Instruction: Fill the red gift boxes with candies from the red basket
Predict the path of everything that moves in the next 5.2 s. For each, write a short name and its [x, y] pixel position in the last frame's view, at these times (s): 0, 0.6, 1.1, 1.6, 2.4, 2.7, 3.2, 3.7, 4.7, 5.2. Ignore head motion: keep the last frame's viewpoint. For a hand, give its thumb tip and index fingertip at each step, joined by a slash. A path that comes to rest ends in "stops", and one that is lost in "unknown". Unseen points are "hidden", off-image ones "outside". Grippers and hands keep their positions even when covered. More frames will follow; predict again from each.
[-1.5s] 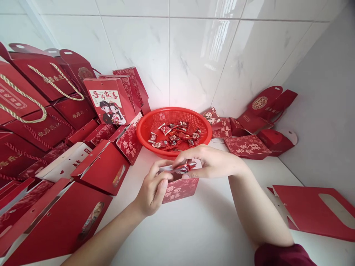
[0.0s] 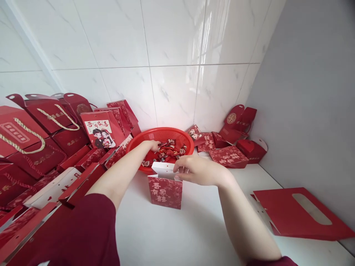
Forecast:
red floral gift box: [166, 188] [167, 187] [166, 191] [166, 191] [166, 191] [166, 191] [166, 191] [166, 191] [158, 188] [153, 188]
red and white candy packet: hidden [155, 148] [157, 155] [161, 161] [150, 165] [155, 164] [159, 157] [175, 159] [189, 148] [185, 152]
left hand: [161, 148]/[160, 145] [165, 146]/[163, 145] [162, 154]/[162, 151] [160, 159]/[161, 155] [160, 155]/[150, 163] [162, 155]/[156, 161] [163, 158]/[159, 159] [172, 156]/[173, 158] [147, 152]/[136, 157] unknown
right hand: [178, 177]/[178, 177] [177, 173]/[177, 174] [166, 161]/[168, 164] [170, 154]/[174, 161] [160, 175]/[162, 177] [163, 162]/[167, 171] [170, 154]/[171, 162] [176, 154]/[182, 159] [193, 142]/[195, 150] [187, 147]/[189, 154]

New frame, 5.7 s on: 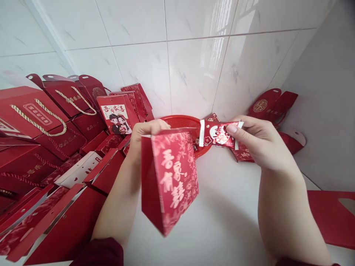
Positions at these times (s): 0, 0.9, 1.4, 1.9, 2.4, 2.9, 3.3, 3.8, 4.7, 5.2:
red floral gift box: [170, 177] [188, 183] [184, 185] [181, 183] [180, 181] [181, 178] [190, 192] [187, 185] [182, 178] [182, 178]
red and white candy packet: [220, 134] [205, 131] [188, 165] [181, 161] [184, 163] hidden hidden hidden hidden hidden
left hand: [174, 131]/[172, 140] [187, 178]/[199, 175] [183, 181]/[194, 161] [182, 181]/[190, 158] [172, 168]/[188, 156] [175, 171]/[167, 173] [189, 195]/[184, 194] [177, 178]/[167, 187] [154, 154]/[150, 157] [154, 155]/[153, 155]
right hand: [226, 127]/[225, 137] [215, 140]/[215, 138] [200, 162]/[198, 163] [200, 162]/[200, 163] [202, 160]/[206, 167] [202, 158]/[203, 164] [205, 158]/[206, 163] [206, 146]/[206, 152] [168, 153]/[157, 140] [173, 143]/[173, 139]

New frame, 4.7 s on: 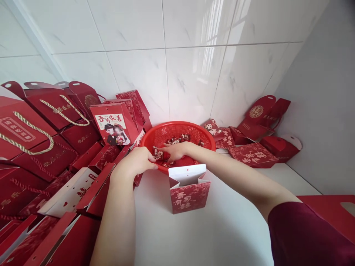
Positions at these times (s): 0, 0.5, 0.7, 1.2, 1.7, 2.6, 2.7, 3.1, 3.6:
red and gold foil candy: hidden hidden hidden [172, 163] [198, 144] [200, 154] [199, 154] [200, 158] [199, 160]
left hand: [157, 167]/[153, 170] [158, 167]/[156, 168] [157, 168]/[155, 169] [156, 167]/[151, 169] [167, 157]/[164, 150] [191, 153]/[181, 165] [190, 153]/[180, 164] [191, 155]/[181, 166] [191, 156]/[182, 167]
right hand: [170, 163]/[158, 149] [173, 151]/[173, 147] [165, 156]/[170, 154] [164, 166]/[167, 172] [192, 148]/[190, 144] [201, 169]/[198, 144] [200, 164]/[197, 147] [201, 161]/[197, 155] [200, 163]/[197, 156]

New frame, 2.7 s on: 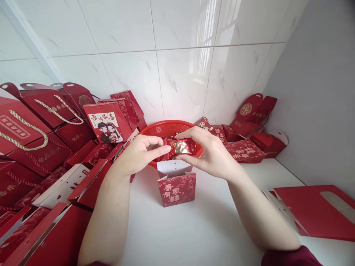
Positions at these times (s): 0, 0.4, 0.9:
right hand: [180, 156]/[177, 141] [181, 154]/[178, 148] [181, 156]/[178, 150]

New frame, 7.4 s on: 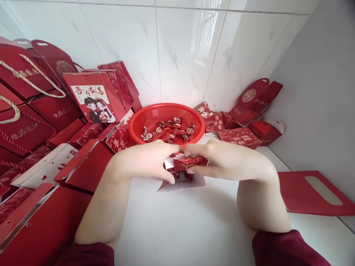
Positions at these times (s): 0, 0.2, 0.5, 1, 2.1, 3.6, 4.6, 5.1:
red floral gift box: [182, 177] [181, 173] [181, 171] [180, 167] [163, 159] [72, 111] [68, 96] [66, 98]
red and gold foil candy: [187, 163] [185, 172] hidden hidden hidden hidden hidden hidden
left hand: [174, 180]/[178, 165] [173, 176]/[173, 164] [175, 175]/[177, 166] [170, 160]/[160, 156] [155, 139]/[148, 147] [187, 176]/[182, 173] [99, 97]/[16, 65] unknown
right hand: [193, 168]/[190, 168] [196, 166]/[191, 170] [194, 163]/[191, 168] [194, 156]/[188, 157] [176, 143]/[186, 152] [210, 96]/[208, 102] [244, 125]/[243, 125] [230, 127]/[227, 127]

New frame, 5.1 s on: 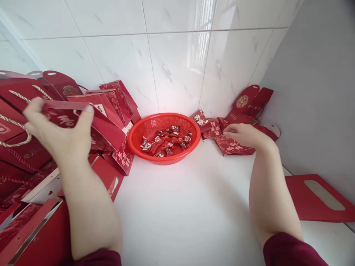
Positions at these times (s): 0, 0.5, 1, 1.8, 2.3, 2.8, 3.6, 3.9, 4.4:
red floral gift box: [73, 124] [72, 125] [53, 126] [70, 124] [73, 126] stops
red floral gift box: [123, 154] [122, 150] [116, 154] [116, 153] [113, 143] stops
red floral gift box: [234, 146] [234, 146] [234, 146] [234, 146] [234, 146] [234, 146] [244, 142] [230, 133] [170, 187]
right hand: [224, 135]/[222, 135] [122, 177]/[122, 153] [123, 178]/[121, 159] [124, 181]/[122, 161] [180, 178]/[169, 176] [263, 135]/[266, 138] [221, 139]/[221, 133] [246, 128]/[242, 117] [182, 170]/[167, 169]

